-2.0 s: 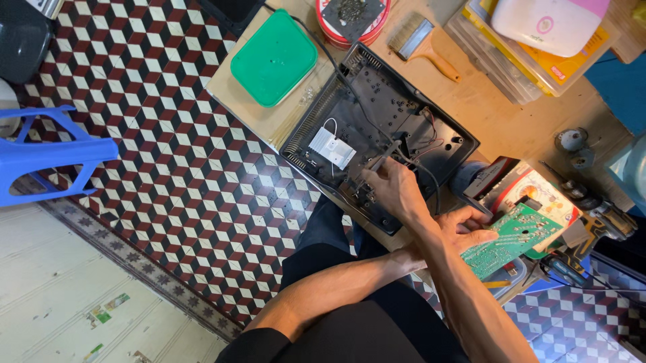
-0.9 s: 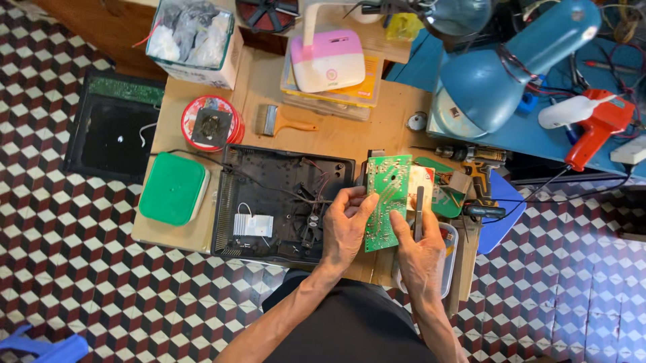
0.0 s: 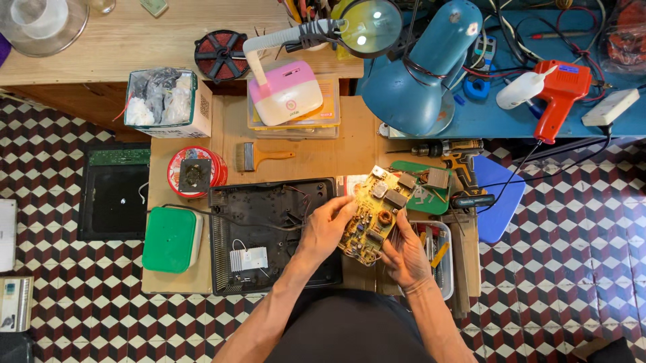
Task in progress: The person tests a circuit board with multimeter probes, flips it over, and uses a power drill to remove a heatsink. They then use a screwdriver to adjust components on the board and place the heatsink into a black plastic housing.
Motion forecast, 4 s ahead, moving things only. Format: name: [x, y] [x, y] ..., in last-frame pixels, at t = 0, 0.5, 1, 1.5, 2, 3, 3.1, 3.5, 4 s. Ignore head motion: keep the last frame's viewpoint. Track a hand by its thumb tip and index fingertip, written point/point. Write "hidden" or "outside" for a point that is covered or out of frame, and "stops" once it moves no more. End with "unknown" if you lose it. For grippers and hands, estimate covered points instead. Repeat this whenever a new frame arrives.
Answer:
green and yellow circuit board: [376, 215] [373, 208] [372, 194] [370, 191] stops
metal tweezers: [396, 223] [403, 224] [405, 196] [439, 215] [435, 225] [384, 233] [386, 232] [391, 236] hidden
left hand: [351, 204]/[348, 196] [355, 205]/[361, 205] [353, 188]/[350, 180] [351, 180]/[351, 168] [231, 225]/[239, 233] [239, 264]/[229, 254] [240, 261]/[231, 251] [297, 238]/[295, 241] [310, 219]/[308, 209]
right hand: [404, 212]/[384, 206] [403, 206]/[383, 209] [395, 199]/[384, 214] [435, 207]/[415, 214] [422, 222]/[411, 228] [375, 265]/[369, 247] [376, 265]/[371, 248] [376, 262]/[379, 248] [411, 308]/[415, 296]

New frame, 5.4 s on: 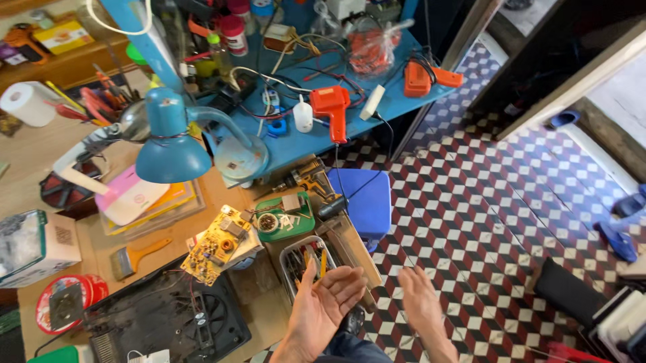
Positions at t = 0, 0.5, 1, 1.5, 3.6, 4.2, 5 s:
left hand: [310, 266]/[345, 273] [354, 252]/[360, 250] [404, 246]/[404, 244] [398, 157]/[401, 163] [363, 116]/[353, 113] outside outside
right hand: [404, 277]/[402, 270] [448, 312]/[448, 307] [466, 217]/[464, 219] [408, 138]/[412, 148] outside outside [422, 4]/[403, 20]

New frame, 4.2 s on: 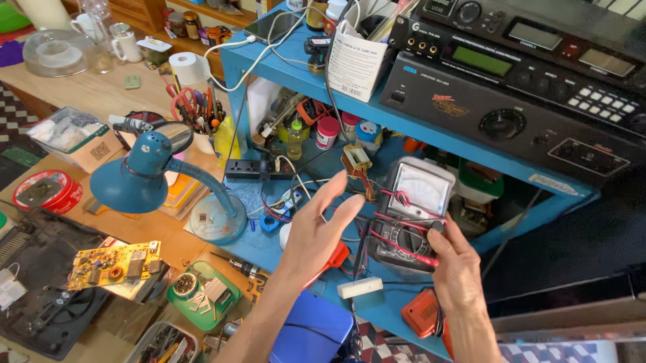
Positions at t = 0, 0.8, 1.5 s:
analog multimeter with test leads: [412, 215] [252, 309] outside
left hand: [354, 203]/[340, 177] [234, 351]/[238, 265] outside
right hand: [433, 235]/[432, 211] outside outside

